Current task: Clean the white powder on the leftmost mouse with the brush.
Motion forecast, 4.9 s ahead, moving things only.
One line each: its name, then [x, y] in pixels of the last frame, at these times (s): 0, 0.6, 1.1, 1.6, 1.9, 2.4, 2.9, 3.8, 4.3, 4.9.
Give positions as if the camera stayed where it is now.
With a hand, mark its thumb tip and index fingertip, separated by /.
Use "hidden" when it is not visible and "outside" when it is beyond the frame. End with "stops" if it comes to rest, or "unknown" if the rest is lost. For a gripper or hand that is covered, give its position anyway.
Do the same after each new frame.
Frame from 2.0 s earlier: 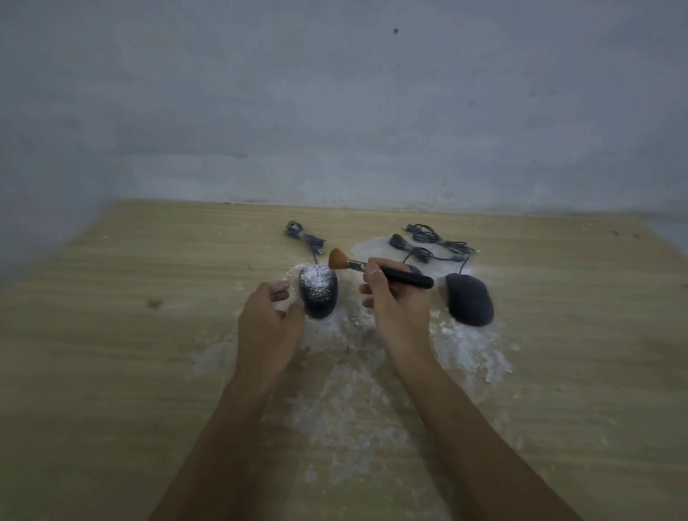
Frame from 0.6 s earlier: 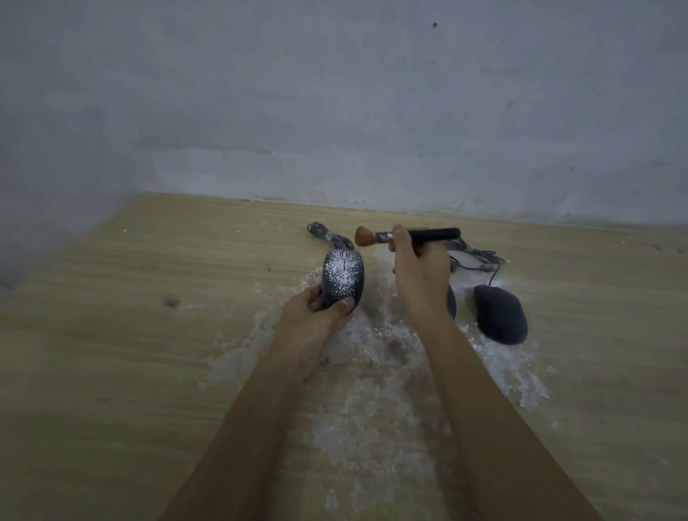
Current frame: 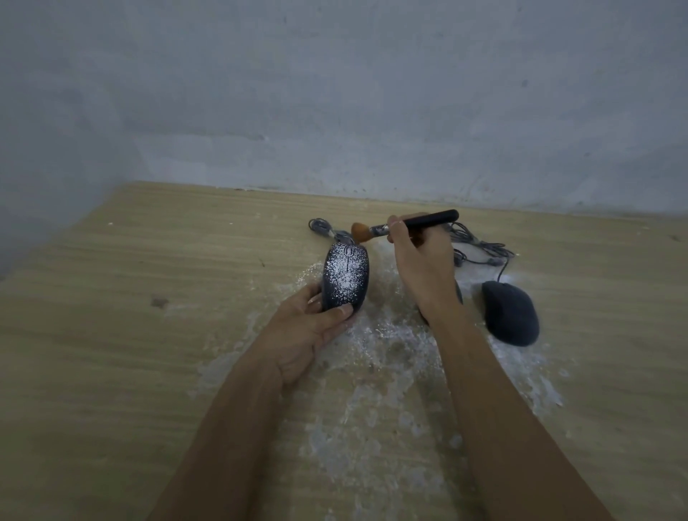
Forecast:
left hand: [350, 315]/[341, 284] [352, 313]/[341, 279] [353, 310]/[344, 280] [353, 306]/[340, 276] [353, 307]/[340, 275] [355, 310]/[343, 275] [354, 309]/[343, 277] [344, 286]/[352, 281] stops

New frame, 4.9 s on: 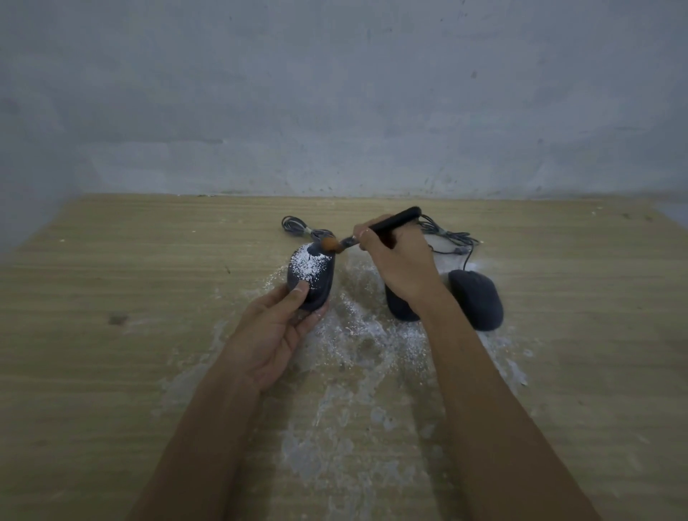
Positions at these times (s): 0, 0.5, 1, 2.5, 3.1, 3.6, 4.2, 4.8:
black-handled brush with orange bristles: [371, 230] [376, 227] [389, 226] [367, 226] [367, 227] [366, 218] [365, 219] [366, 229]
right hand: [362, 223]/[358, 235] [362, 222]/[367, 240] [376, 218]/[376, 242] [352, 223]/[352, 233] [349, 225]/[352, 237] [352, 214]/[348, 220] [349, 215]/[352, 230] [351, 223]/[354, 239]

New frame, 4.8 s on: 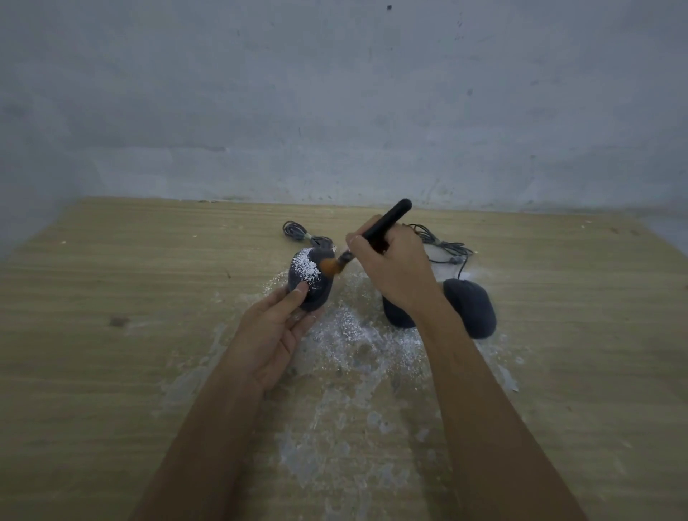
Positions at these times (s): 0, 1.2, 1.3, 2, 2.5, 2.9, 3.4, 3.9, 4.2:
black-handled brush with orange bristles: [365, 237] [378, 246] [371, 251] [366, 236] [363, 235] [357, 249] [353, 257] [391, 231] [384, 241]
right hand: [350, 232]/[354, 247] [363, 239]/[358, 247] [356, 243]/[355, 252] [349, 232]/[348, 241] [346, 231]/[346, 243] [342, 246]/[340, 257] [337, 255]/[336, 264] [374, 225]/[370, 232] [369, 236]/[366, 244]

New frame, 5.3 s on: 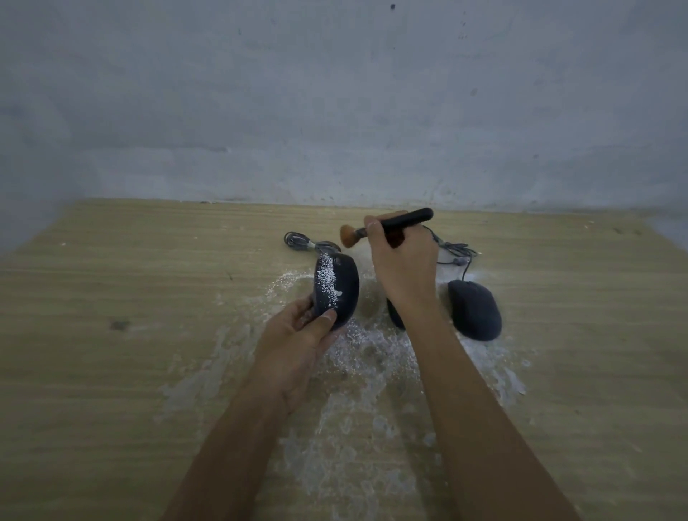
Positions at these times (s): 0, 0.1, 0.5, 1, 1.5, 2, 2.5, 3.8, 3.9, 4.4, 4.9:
black-handled brush with orange bristles: [386, 226] [368, 237] [357, 239] [376, 228] [349, 241] [375, 230] [377, 228] [375, 226] [374, 232] [339, 247] [375, 231]
left hand: [334, 317]/[329, 295] [336, 317]/[333, 296] [338, 317]/[334, 295] [338, 316]/[332, 293] [341, 315]/[336, 296] [341, 313]/[335, 294] [338, 312]/[332, 292] [336, 300]/[340, 292] stops
right hand: [372, 216]/[370, 225] [356, 230]/[356, 238] [346, 235]/[342, 237] [361, 221]/[361, 235] [339, 238]/[335, 251] [358, 224]/[363, 240] [360, 221]/[366, 238] [358, 221]/[363, 237] [358, 228]/[366, 246] [327, 247]/[331, 253] [358, 228]/[362, 239]

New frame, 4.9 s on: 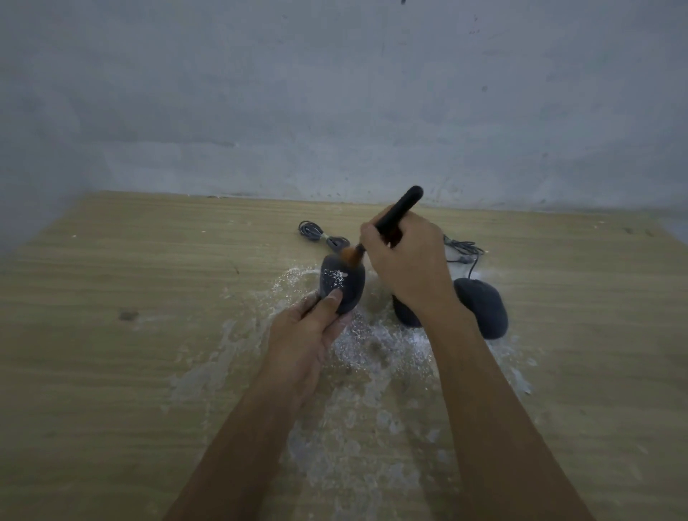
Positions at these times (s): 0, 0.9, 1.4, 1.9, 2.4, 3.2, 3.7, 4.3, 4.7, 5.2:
black wired mouse with white logo: [342, 283] [344, 287] [343, 291] [343, 288] [341, 287] [345, 291] [348, 289] [334, 275] stops
black-handled brush with orange bristles: [382, 227] [363, 242] [377, 273] [386, 280] [395, 278] [372, 263] [384, 259] [388, 242] [389, 231] [376, 242]
left hand: [339, 295]/[340, 291] [342, 298]/[348, 293] [326, 302]/[345, 297] [324, 301]/[342, 299] [322, 301]/[343, 297] [329, 309]/[342, 302] [331, 308]/[343, 302] [345, 297]/[336, 281] [336, 293]/[329, 270] [339, 295]/[323, 274]
right hand: [365, 223]/[369, 235] [345, 243]/[343, 247] [361, 270]/[359, 271] [370, 278]/[369, 282] [379, 274]/[376, 280] [356, 266]/[354, 268] [367, 262]/[363, 263] [371, 234]/[369, 246] [370, 225]/[368, 233] [359, 236]/[358, 251]

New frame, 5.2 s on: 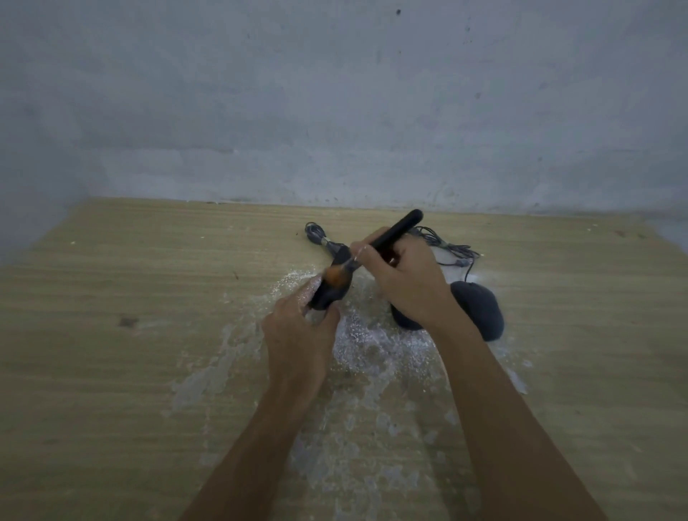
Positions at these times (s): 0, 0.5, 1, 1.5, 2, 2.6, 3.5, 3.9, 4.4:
black wired mouse with white logo: [332, 281] [333, 287] [335, 288] [341, 287] [351, 291] [351, 297] [346, 300] stops
black-handled brush with orange bristles: [374, 247] [363, 252] [390, 263] [382, 276] [402, 278] [491, 272] [498, 279] [568, 293] [578, 318]
left hand: [338, 300]/[322, 279] [338, 295]/[318, 274] [323, 303]/[320, 282] [323, 315]/[324, 289] [331, 319]/[333, 296] [328, 307]/[303, 283] [365, 323]/[314, 267] [422, 320]/[404, 283] [535, 388]/[539, 380]
right hand: [357, 241]/[356, 256] [347, 251]/[342, 260] [373, 256]/[368, 265] [365, 272]/[362, 278] [385, 270]/[384, 285] [474, 257]/[467, 270] [484, 266]/[475, 275] [556, 275]/[556, 282] [581, 319]/[587, 301]

